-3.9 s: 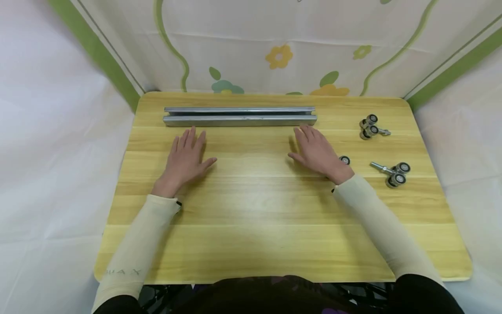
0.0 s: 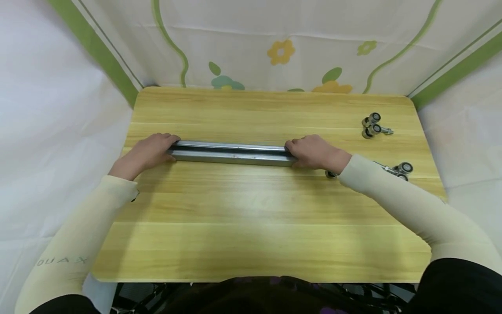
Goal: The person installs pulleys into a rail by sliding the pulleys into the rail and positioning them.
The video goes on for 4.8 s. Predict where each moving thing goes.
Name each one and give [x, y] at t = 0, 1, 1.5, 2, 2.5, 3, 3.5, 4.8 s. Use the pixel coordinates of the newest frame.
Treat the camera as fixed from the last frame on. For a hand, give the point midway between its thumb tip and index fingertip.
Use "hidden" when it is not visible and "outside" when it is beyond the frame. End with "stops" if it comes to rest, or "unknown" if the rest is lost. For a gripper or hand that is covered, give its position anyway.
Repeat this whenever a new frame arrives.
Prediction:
four-wheel pulley with bolt: [333, 173] [333, 173] [333, 173] [333, 173] [333, 173] [341, 168] [341, 169] [334, 162]
left hand: [175, 150] [175, 162] stops
right hand: [293, 159] [293, 167] [301, 162] [350, 154] [360, 171] [353, 180] [351, 180] [347, 164]

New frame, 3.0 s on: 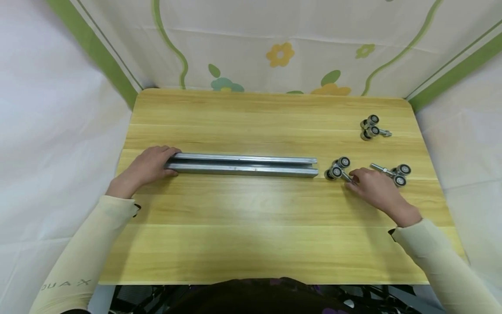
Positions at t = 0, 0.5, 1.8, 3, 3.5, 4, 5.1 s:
four-wheel pulley with bolt: [340, 170] [340, 171] [333, 164] [326, 167] [327, 168] [328, 168] [321, 168]
right hand: [351, 182] [350, 181] [346, 165] [335, 164] [335, 163] [336, 163] [333, 165]

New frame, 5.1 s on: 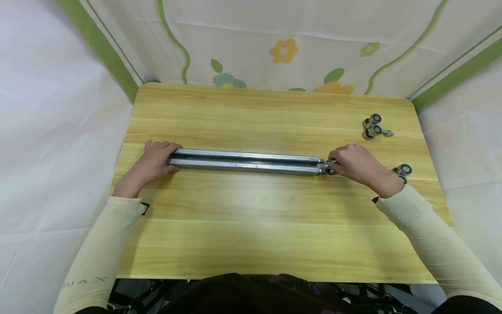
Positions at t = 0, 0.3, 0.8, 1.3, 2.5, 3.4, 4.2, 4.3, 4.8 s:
four-wheel pulley with bolt: [326, 166] [326, 166] [323, 166] [317, 165] [296, 163] [280, 163] [268, 162] [266, 162] [260, 161]
right hand: [334, 164] [333, 165] [325, 164] [318, 164] [296, 165] [282, 163] [271, 163] [270, 163] [263, 162]

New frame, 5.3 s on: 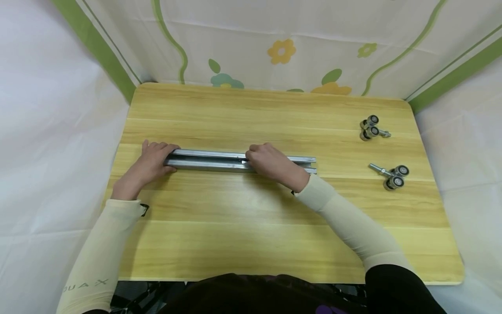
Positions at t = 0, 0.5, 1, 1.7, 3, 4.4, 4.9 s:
four-wheel pulley with bolt: [248, 161] [243, 161] [238, 161] stops
left hand: [174, 159] [174, 160] [175, 160] [174, 160] [220, 146] [241, 163] [238, 163]
right hand: [251, 162] [245, 160] [239, 159] [232, 160] [279, 165] stops

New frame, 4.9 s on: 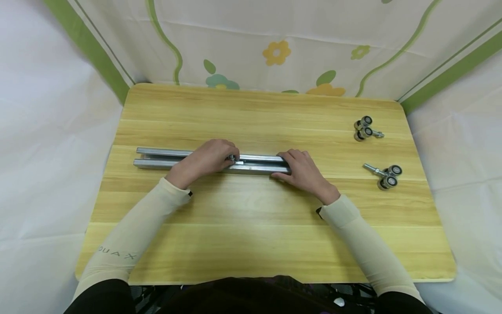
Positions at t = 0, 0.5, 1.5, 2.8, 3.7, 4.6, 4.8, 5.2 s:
four-wheel pulley with bolt: [233, 160] [228, 160] [210, 159] [191, 158] [177, 158] [161, 158] [158, 157] [155, 157]
left hand: [234, 163] [230, 162] [211, 161] [191, 160] [176, 159] [159, 158] [156, 158] [152, 157]

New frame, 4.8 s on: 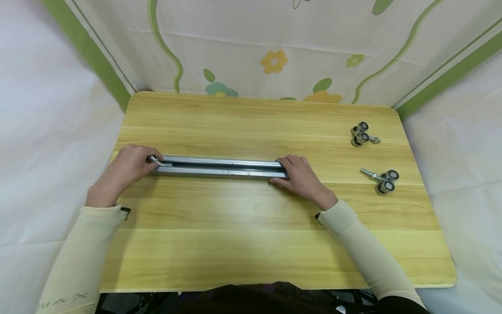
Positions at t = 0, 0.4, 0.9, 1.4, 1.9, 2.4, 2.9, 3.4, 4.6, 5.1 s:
right hand: [274, 172] [274, 172] [274, 172] [275, 171] [297, 171] [330, 169] [367, 169] [371, 174] [382, 176] [394, 177]

